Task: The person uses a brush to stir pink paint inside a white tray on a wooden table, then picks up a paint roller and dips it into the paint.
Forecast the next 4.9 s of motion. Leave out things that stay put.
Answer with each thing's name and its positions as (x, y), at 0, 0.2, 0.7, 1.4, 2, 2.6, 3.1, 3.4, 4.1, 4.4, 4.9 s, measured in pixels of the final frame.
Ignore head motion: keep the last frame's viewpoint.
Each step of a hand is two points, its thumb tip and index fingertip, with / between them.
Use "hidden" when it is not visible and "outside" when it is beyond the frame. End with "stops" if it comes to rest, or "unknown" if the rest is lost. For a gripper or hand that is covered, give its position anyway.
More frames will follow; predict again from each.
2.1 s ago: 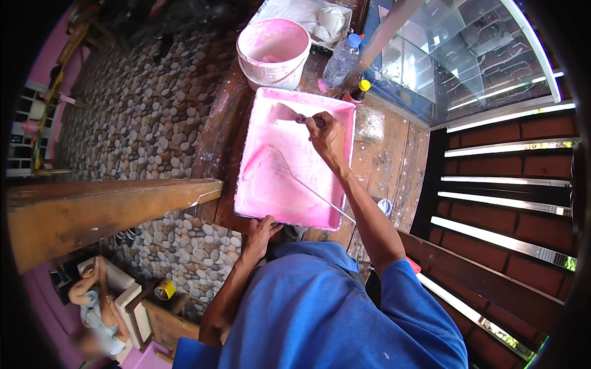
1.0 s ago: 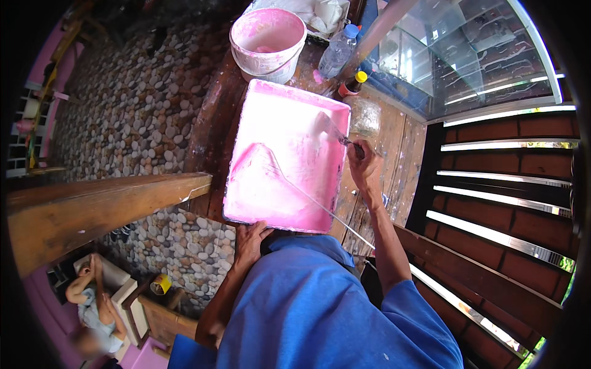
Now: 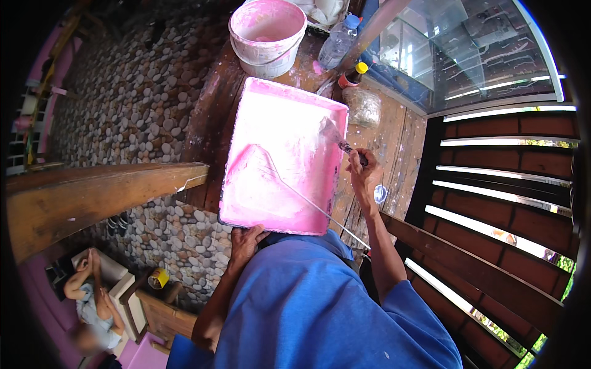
metal putty knife with dark handle: (341, 142) (340, 139) (332, 141) (335, 138) (326, 138) (308, 132) (287, 124) (287, 121) (342, 143) stops
right hand: (355, 151)/(355, 153) (354, 149)/(353, 151) (350, 150)/(348, 151) (350, 144)/(348, 147) (344, 144)/(341, 147) (325, 138)/(322, 144) (306, 130)/(304, 135) (302, 127)/(300, 132) (352, 154)/(354, 155) stops

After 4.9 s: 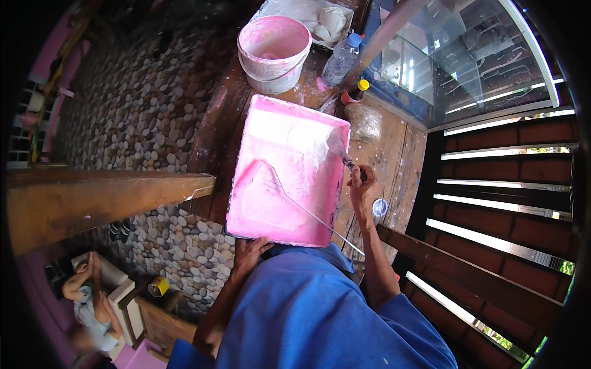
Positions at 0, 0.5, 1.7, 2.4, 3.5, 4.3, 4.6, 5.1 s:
metal putty knife with dark handle: (344, 157) (340, 158) (338, 165) (342, 163) (293, 138) (292, 127) (309, 133) (338, 161)
right hand: (355, 167)/(355, 170) (355, 166)/(353, 169) (353, 174)/(351, 177) (358, 175)/(355, 179) (313, 144)/(309, 148) (310, 128)/(312, 131) (328, 137)/(329, 140) (351, 168)/(350, 170)

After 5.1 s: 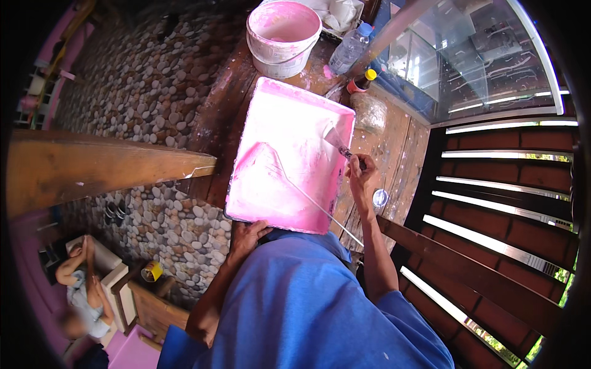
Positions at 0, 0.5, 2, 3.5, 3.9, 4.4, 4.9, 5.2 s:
metal putty knife with dark handle: (343, 149) (333, 145) (299, 129) (344, 146) (346, 143) (351, 144) (342, 142) (332, 142)
right hand: (355, 156)/(354, 158) (350, 152)/(347, 156) (317, 134)/(313, 139) (359, 152)/(355, 155) (359, 152)/(355, 154) (362, 155)/(364, 153) (354, 152)/(351, 154) (346, 147)/(343, 151)

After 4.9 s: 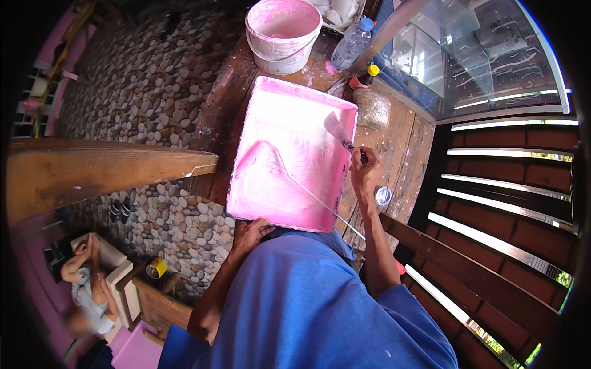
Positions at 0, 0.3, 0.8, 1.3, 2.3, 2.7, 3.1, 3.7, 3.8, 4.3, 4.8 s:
metal putty knife with dark handle: (344, 139) (334, 139) (317, 129) (302, 125) (343, 138) (321, 134) (310, 131) (294, 121) (291, 122) (285, 120) (291, 126)
right hand: (356, 149)/(353, 151) (347, 144)/(344, 148) (330, 135)/(328, 140) (320, 129)/(317, 134) (354, 146)/(354, 147) (340, 140)/(336, 144) (324, 134)/(323, 138) (307, 126)/(305, 130) (304, 124)/(303, 129) (300, 122)/(299, 127) (307, 129)/(306, 133)

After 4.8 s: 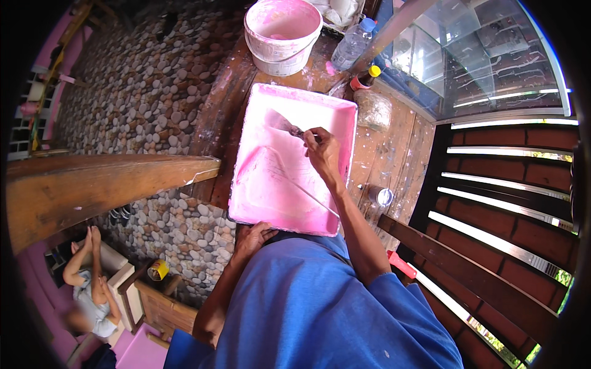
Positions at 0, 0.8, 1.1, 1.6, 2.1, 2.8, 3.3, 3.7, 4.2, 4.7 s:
metal putty knife with dark handle: (292, 129) (330, 137) (328, 144) (326, 137) (314, 130) (300, 122) (291, 122) (293, 119) (323, 133) (312, 137)
left hand: (267, 224)/(268, 217) (266, 223)/(268, 219) (264, 222)/(266, 218) (264, 221)/(267, 217) (264, 221)/(267, 218) (263, 221)/(267, 218) (265, 223)/(264, 214) (263, 221)/(266, 217) (260, 218)/(260, 213) (256, 216)/(258, 215)
right hand: (308, 132)/(307, 136) (348, 146)/(345, 150) (348, 151)/(345, 154) (337, 140)/(334, 145) (324, 133)/(323, 137) (311, 127)/(309, 131) (303, 124)/(303, 128) (304, 124)/(302, 128) (331, 139)/(330, 143) (325, 146)/(326, 148)

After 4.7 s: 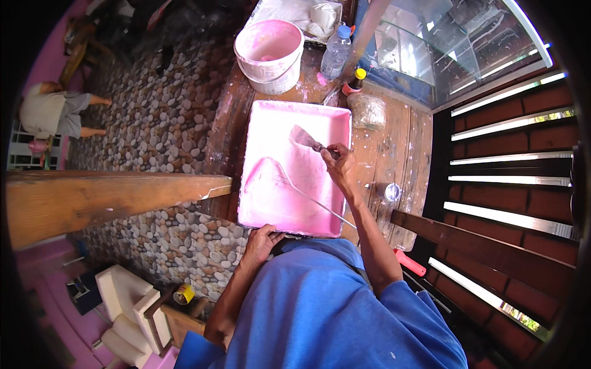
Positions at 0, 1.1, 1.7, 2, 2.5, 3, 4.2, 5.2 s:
metal putty knife with dark handle: (314, 145) (322, 148) (333, 154) (331, 152) (328, 149) (318, 142) (291, 131) (322, 144)
right hand: (327, 151)/(329, 153) (330, 160)/(335, 157) (343, 165)/(347, 160) (343, 165)/(346, 160) (336, 159)/(341, 156) (323, 152)/(327, 149) (303, 138)/(306, 133) (335, 154)/(335, 149)

